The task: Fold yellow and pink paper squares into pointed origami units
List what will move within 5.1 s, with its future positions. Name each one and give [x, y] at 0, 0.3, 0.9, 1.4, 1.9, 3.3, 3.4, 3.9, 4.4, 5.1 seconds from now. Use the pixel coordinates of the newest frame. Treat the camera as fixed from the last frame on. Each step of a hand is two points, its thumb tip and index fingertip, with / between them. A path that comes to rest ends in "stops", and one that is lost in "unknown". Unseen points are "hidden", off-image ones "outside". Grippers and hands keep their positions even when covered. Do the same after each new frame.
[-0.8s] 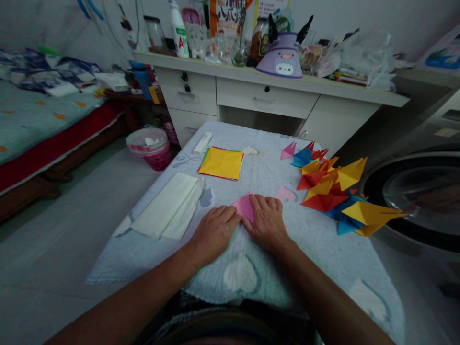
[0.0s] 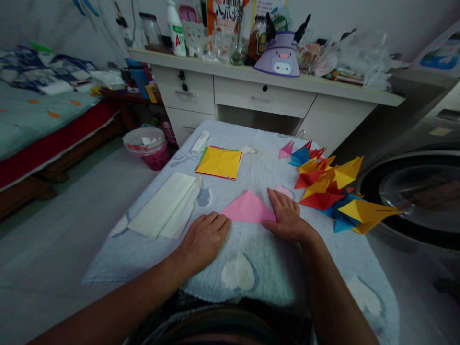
pink paper square: [248, 208] [249, 208] [250, 208] [251, 207] [250, 207] [249, 196] [250, 196] [251, 195] [254, 194] [248, 196]
left hand: [225, 231]/[229, 227] [220, 229]/[220, 228] [211, 228]/[212, 230] [240, 210]/[239, 188] [245, 212]/[239, 198] [240, 203]/[243, 194] [240, 203]/[243, 195] [237, 202]/[243, 195] [243, 208]/[246, 194] [255, 215]/[248, 186]
right hand: [265, 220]/[269, 190] [280, 223]/[275, 189] [286, 223]/[278, 190] [267, 204]/[267, 187] [256, 212]/[263, 193] [266, 199]/[262, 188] [264, 200]/[261, 189] [261, 203]/[257, 194] [262, 204]/[258, 200] [258, 211]/[251, 204]

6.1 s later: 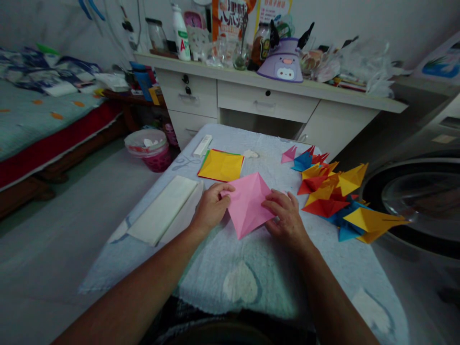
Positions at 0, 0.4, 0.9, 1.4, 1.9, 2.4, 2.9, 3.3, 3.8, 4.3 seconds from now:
pink paper square: [249, 203] [248, 208] [252, 209] [253, 208] [252, 203] [252, 201] [251, 202] [251, 203] [255, 203] [258, 212]
right hand: [268, 217]/[261, 205] [265, 217]/[258, 213] [270, 216]/[261, 212] [268, 220]/[260, 213] [265, 213]/[268, 222] [265, 208]/[269, 215] [265, 209]/[270, 211] [265, 209]/[269, 206] [266, 208]/[269, 195] [269, 206]/[269, 211]

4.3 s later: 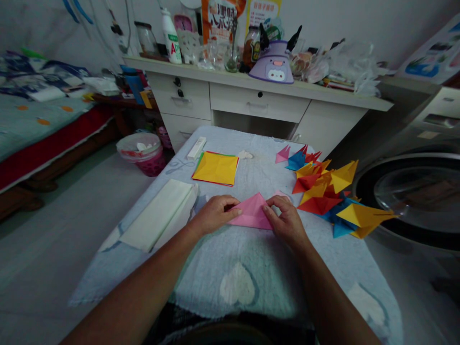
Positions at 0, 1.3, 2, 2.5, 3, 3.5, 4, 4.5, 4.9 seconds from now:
pink paper square: [254, 213] [254, 229] [254, 229] [247, 209] [247, 208] [242, 206] stops
left hand: [240, 212]/[240, 216] [248, 221]/[241, 226] [247, 218]/[242, 225] [239, 200]/[237, 207] [238, 202]/[235, 206] [235, 201]/[236, 194] [239, 218]/[235, 214] [235, 219]/[234, 211] [233, 217]/[234, 211]
right hand: [264, 206]/[265, 212] [258, 213]/[259, 219] [258, 212]/[260, 218] [261, 214]/[261, 214] [262, 212]/[261, 206] [249, 216]/[248, 216] [248, 217]/[249, 214] [245, 217]/[249, 213] [241, 218]/[248, 211]

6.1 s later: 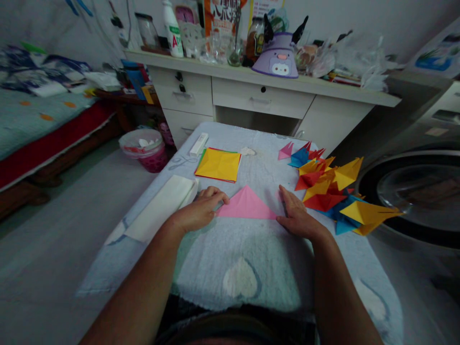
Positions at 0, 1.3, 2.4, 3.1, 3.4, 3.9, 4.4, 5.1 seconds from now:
left hand: [208, 214]/[228, 206] [239, 215]/[237, 192] [233, 215]/[242, 195] [236, 213]/[239, 203] [238, 212]/[243, 196] [236, 213]/[240, 190] [224, 202]/[235, 193] [233, 199]/[237, 200]
right hand: [279, 217]/[280, 187] [251, 214]/[263, 184] [264, 209]/[265, 207] [265, 208]/[264, 207] [270, 206]/[267, 206] [266, 214]/[263, 209] [263, 217]/[257, 216] [271, 217]/[254, 200]

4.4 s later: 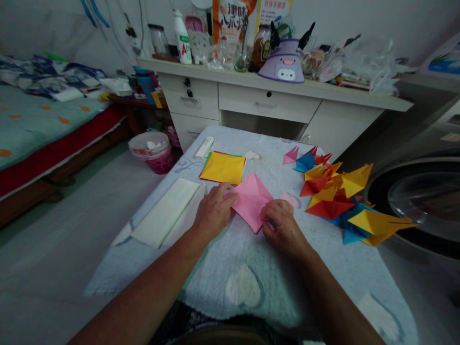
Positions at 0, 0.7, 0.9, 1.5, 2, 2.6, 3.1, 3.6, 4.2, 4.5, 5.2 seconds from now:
pink paper square: [252, 201] [252, 202] [252, 201] [259, 200] stops
left hand: [228, 206]/[239, 198] [237, 204]/[242, 205] [238, 206]/[247, 198] [238, 209]/[245, 211] [238, 213]/[242, 216] [235, 215]/[237, 217] stops
right hand: [267, 223]/[262, 222] [275, 223]/[258, 205] [273, 216]/[258, 203] [280, 217]/[268, 203] [280, 226]/[270, 222] [274, 221]/[274, 223] [273, 216]/[278, 222] stops

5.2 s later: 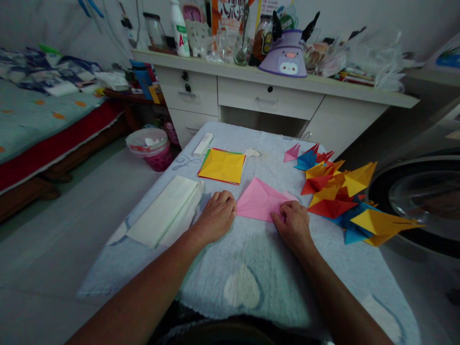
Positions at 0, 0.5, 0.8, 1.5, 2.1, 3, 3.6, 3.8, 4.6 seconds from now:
left hand: [234, 210]/[235, 213] [231, 210]/[233, 212] [242, 213]/[244, 215] [258, 241]/[262, 224] [259, 240]/[265, 223] [260, 239]/[265, 223] [260, 239]/[263, 222] [258, 237]/[260, 224] [239, 226]/[239, 225]
right hand: [273, 213]/[279, 218] [274, 213]/[279, 218] [273, 213]/[279, 218] [274, 212]/[279, 218] [275, 212]/[279, 218] [271, 222]/[262, 219] [270, 225]/[260, 217] [269, 226]/[260, 217] [267, 233]/[262, 222]

